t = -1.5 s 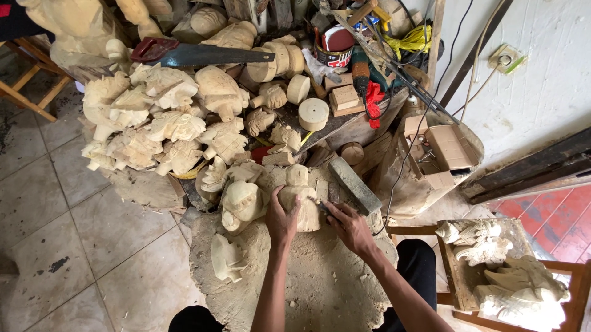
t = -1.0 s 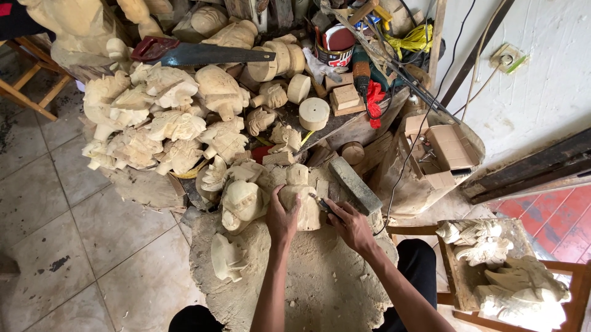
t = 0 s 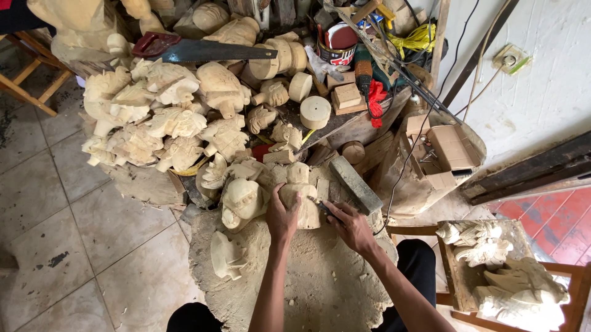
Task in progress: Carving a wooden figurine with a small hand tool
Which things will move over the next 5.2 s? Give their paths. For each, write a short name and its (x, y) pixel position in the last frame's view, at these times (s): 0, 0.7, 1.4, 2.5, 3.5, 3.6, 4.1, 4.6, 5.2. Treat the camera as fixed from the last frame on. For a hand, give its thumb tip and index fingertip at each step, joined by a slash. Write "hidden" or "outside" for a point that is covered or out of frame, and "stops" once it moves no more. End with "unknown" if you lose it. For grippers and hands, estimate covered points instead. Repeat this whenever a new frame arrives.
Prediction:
small dark-handled carving knife: (325, 209) (323, 210) (326, 212) (322, 214) (324, 211) (322, 210) (320, 210) (320, 207) (316, 198)
left hand: (299, 195)/(284, 184) (299, 194)/(284, 184) (297, 193)/(284, 184) (291, 191)/(284, 183) (281, 190)/(285, 183) stops

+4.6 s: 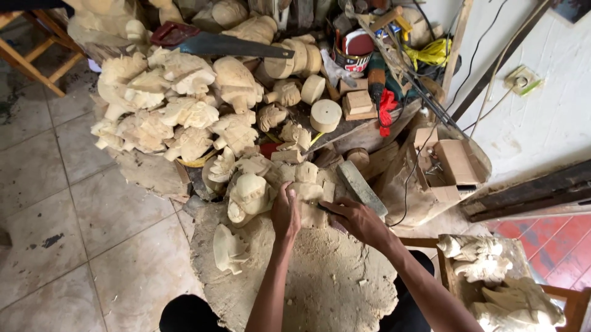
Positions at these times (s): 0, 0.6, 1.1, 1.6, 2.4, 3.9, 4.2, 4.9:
small dark-handled carving knife: (328, 209) (325, 200) (328, 197) (331, 192) (327, 197) (328, 202) (328, 206) (336, 205)
right hand: (334, 216)/(322, 205) (335, 211)/(325, 203) (337, 206)/(324, 197) (336, 202)/(327, 189) (332, 206)/(321, 194) (336, 211)/(327, 199) (337, 213)/(327, 201) (342, 215)/(335, 201)

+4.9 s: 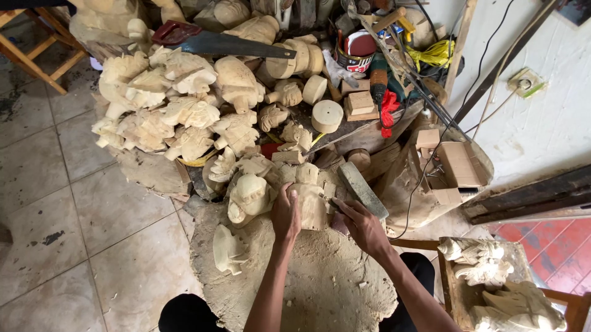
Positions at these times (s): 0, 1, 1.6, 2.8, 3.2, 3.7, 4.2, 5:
small dark-handled carving knife: (337, 207) (331, 219) (322, 210) (339, 213) (341, 212) (339, 206) (336, 200) (340, 195)
left hand: (293, 191)/(293, 183) (293, 191)/(292, 183) (292, 190)/(293, 183) (301, 191)/(294, 183) (319, 199)/(296, 181) (330, 229)/(317, 179) (322, 224)/(304, 180) (331, 230)/(316, 185)
right hand: (342, 216)/(336, 202) (334, 229)/(327, 218) (330, 217)/(321, 212) (340, 223)/(335, 203) (340, 220)/(337, 205) (338, 215)/(336, 198) (338, 207)/(331, 194) (346, 201)/(338, 188)

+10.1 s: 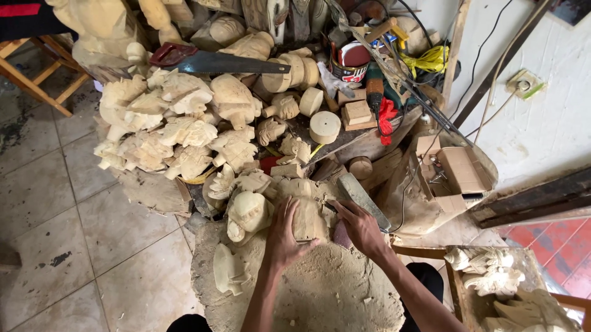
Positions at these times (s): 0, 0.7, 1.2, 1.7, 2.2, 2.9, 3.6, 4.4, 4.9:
small dark-handled carving knife: (333, 208) (328, 220) (327, 222) (328, 221) (330, 221) (327, 221) (327, 222) (325, 221) (328, 224)
right hand: (339, 216)/(331, 203) (336, 230)/(326, 218) stops

